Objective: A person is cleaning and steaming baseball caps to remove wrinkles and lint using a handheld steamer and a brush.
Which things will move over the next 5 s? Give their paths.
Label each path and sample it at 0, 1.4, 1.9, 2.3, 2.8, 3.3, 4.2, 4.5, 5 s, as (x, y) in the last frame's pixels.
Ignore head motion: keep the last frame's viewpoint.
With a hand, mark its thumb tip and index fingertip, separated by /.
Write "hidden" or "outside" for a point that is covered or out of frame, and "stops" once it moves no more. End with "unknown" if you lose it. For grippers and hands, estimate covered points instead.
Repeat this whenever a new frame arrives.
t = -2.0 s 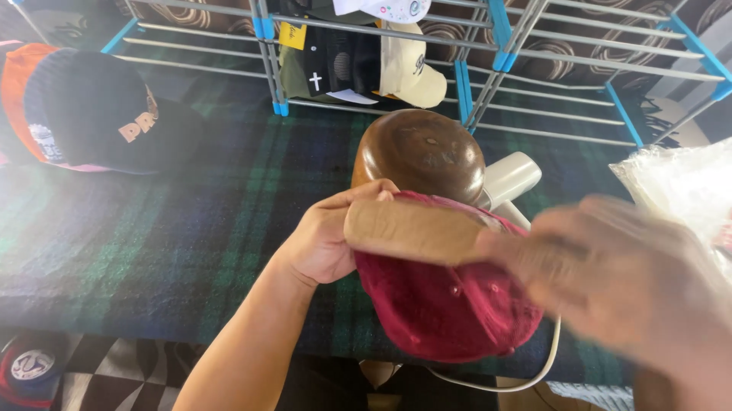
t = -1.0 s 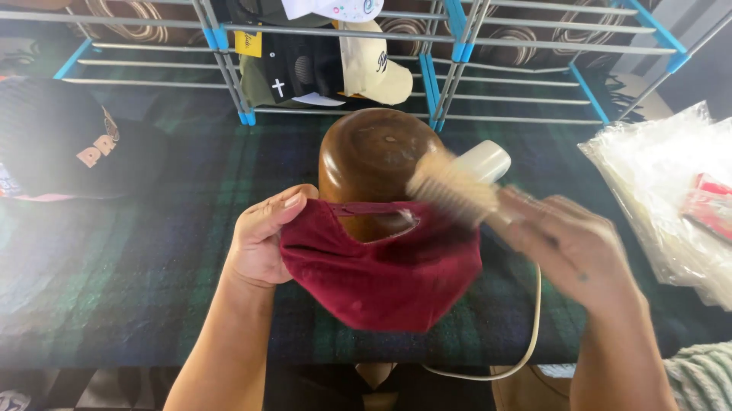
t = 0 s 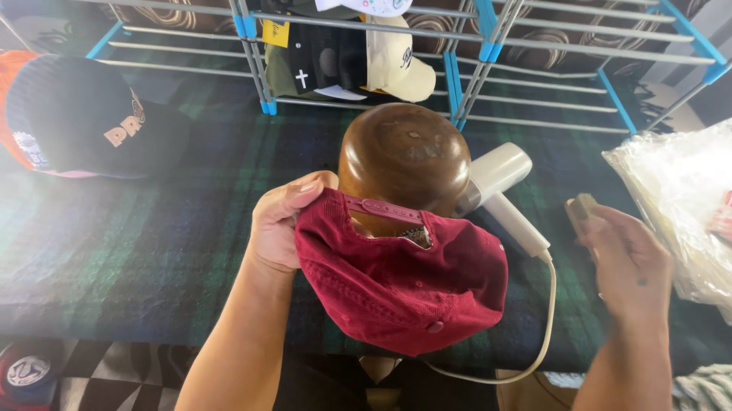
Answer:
maroon Montana baseball cap: (400, 275) (408, 272) (419, 318) (439, 301) (434, 240) (518, 117) (488, 110) (484, 76) (485, 163)
wooden bristle brush: (586, 219) (599, 248) stops
left hand: (315, 186)/(309, 211) (352, 321)/(352, 283) (344, 264)/(363, 254) (329, 239)/(335, 199) (323, 219)/(320, 200) (363, 245)/(340, 160) (339, 173)/(336, 144) (343, 130)/(317, 166) (395, 199)/(404, 200)
right hand: (596, 226)/(589, 212) (500, 301)/(494, 293) (523, 257)/(500, 269) (518, 199)/(509, 193) (554, 264)/(517, 189) (535, 182)/(523, 189) (501, 172)/(501, 178) (490, 141)/(516, 121) (530, 269)/(489, 144)

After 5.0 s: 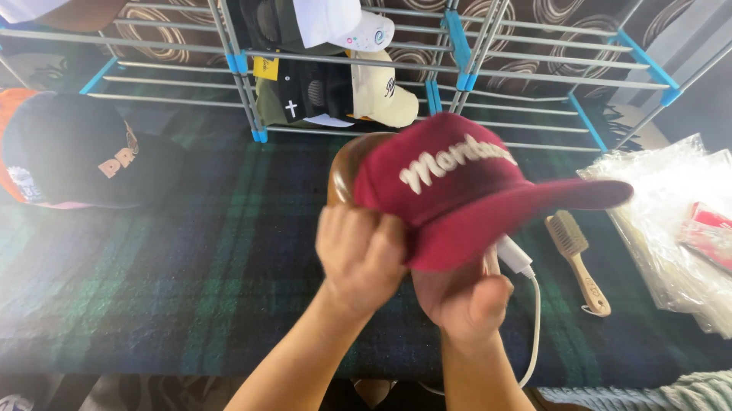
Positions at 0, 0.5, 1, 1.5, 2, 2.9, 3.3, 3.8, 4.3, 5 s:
maroon Montana baseball cap: (463, 188) (499, 177) (452, 175) (447, 139) (433, 154) (435, 147) (450, 146) outside outside outside
left hand: (383, 221)/(392, 222) (448, 243)/(470, 227) (363, 151)/(378, 136) (370, 187)/(375, 154) (357, 226)/(362, 194) (337, 148)/(356, 129) (386, 180)/(395, 159) outside outside outside
right hand: (504, 283)/(467, 171) (520, 229)/(511, 185) (494, 239)/(497, 192) (540, 173)/(531, 164) (527, 180)/(520, 167) (529, 179)/(521, 170) (539, 172)/(533, 159) outside outside outside

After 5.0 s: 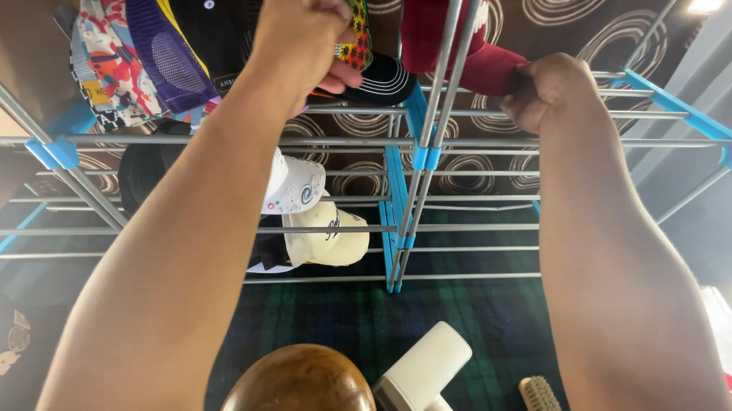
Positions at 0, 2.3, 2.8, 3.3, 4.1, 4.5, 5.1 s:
maroon Montana baseball cap: (455, 46) (381, 63) (385, 63) (382, 62) (382, 76) stops
left hand: (332, 24)/(351, 26) (278, 33)/(277, 36) unknown
right hand: (518, 77)/(519, 64) (448, 69)/(444, 62) (454, 72)/(434, 60) (430, 68)/(439, 61) (505, 130)/(498, 120) (453, 287)/(443, 272) outside

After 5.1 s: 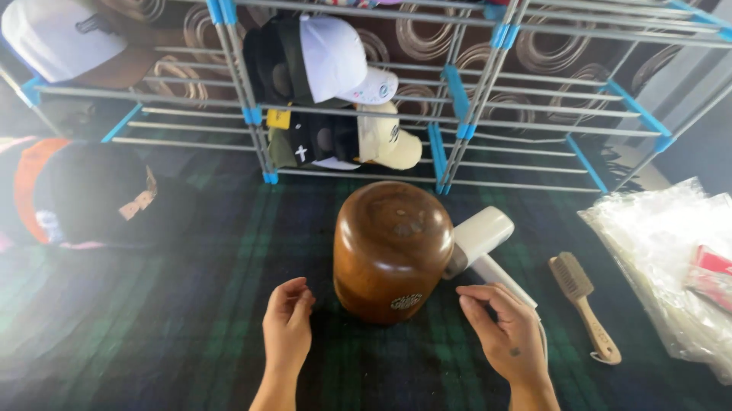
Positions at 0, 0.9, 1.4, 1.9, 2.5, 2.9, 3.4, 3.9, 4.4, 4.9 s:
black PROF baseball cap: (114, 196) (114, 196) (149, 196) (163, 204) (183, 220) (274, 273) (461, 311) (454, 316) (440, 245) (440, 236)
left hand: (305, 295)/(306, 283) (125, 207)/(89, 190) (125, 210)/(107, 207) (128, 203)/(123, 195) (133, 217)/(127, 204) (167, 249)/(176, 243) (390, 303)/(401, 293) (406, 270)/(387, 260) (398, 161)/(398, 158) (391, 179)/(386, 178)
right hand: (464, 298)/(456, 292) (145, 196)/(122, 169) (121, 174)/(113, 172) (146, 183)/(126, 173) (100, 195)/(146, 198) (272, 241)/(242, 244) (462, 259)/(430, 230) (516, 305)/(496, 261) (479, 173)/(473, 160) (481, 182)/(464, 181)

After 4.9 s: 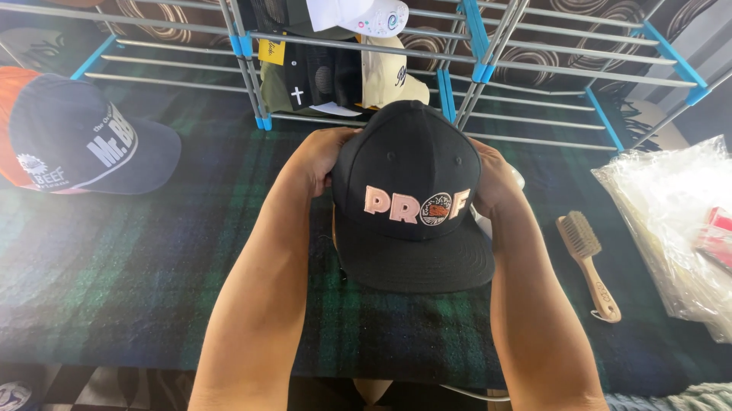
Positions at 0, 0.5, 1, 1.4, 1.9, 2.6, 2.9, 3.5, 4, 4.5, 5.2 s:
black PROF baseball cap: (412, 196) (409, 207) (407, 210) (408, 213) (400, 222) stops
left hand: (363, 133)/(359, 132) (356, 118)/(375, 126) (349, 132)/(370, 130) (354, 141)/(370, 141) (336, 150)/(361, 153) (332, 162)/(343, 152) (331, 167)/(341, 154) (335, 166)/(344, 152) (343, 147)/(352, 139) (383, 114)/(401, 118) (370, 114)/(384, 139)
right hand: (459, 139)/(441, 137) (471, 128)/(431, 143) (480, 147)/(450, 163) (480, 163)/(461, 174) (475, 173)/(447, 164) (468, 150)/(442, 133) (470, 149)/(444, 135) (473, 152)/(442, 138) (474, 154)/(443, 135) (455, 124)/(425, 120) (458, 124)/(422, 128)

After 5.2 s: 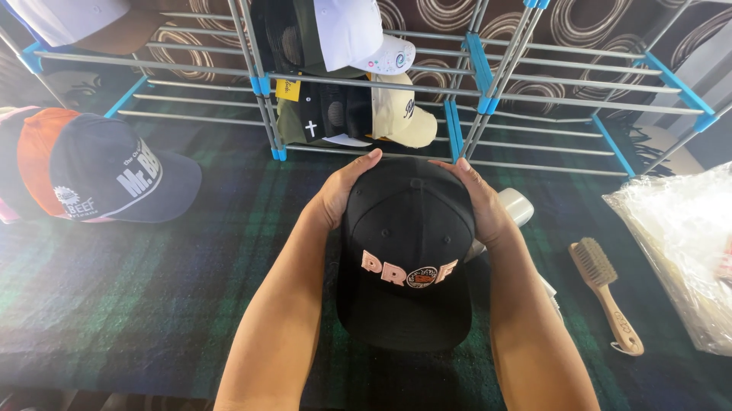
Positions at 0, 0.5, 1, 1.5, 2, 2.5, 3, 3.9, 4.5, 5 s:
wooden bristle brush: (605, 292) (605, 292) (605, 292) (605, 292) (605, 292) (605, 292) (605, 292) (587, 226) (426, 148) (472, 142)
left hand: (379, 149)/(393, 171) (361, 149)/(384, 159) (350, 180)/(374, 170) (341, 258)/(344, 240) (340, 260)/(343, 241) (340, 259)/(337, 233) (339, 217)/(330, 195) (343, 231)/(344, 209) stops
right hand: (464, 156)/(430, 159) (485, 161)/(443, 157) (478, 181)/(438, 178) (478, 185)/(451, 166) (476, 182)/(449, 167) (477, 185)/(449, 180) (506, 284)/(520, 252) (581, 254)/(608, 237) (454, 156)/(450, 147) (506, 163)/(504, 144)

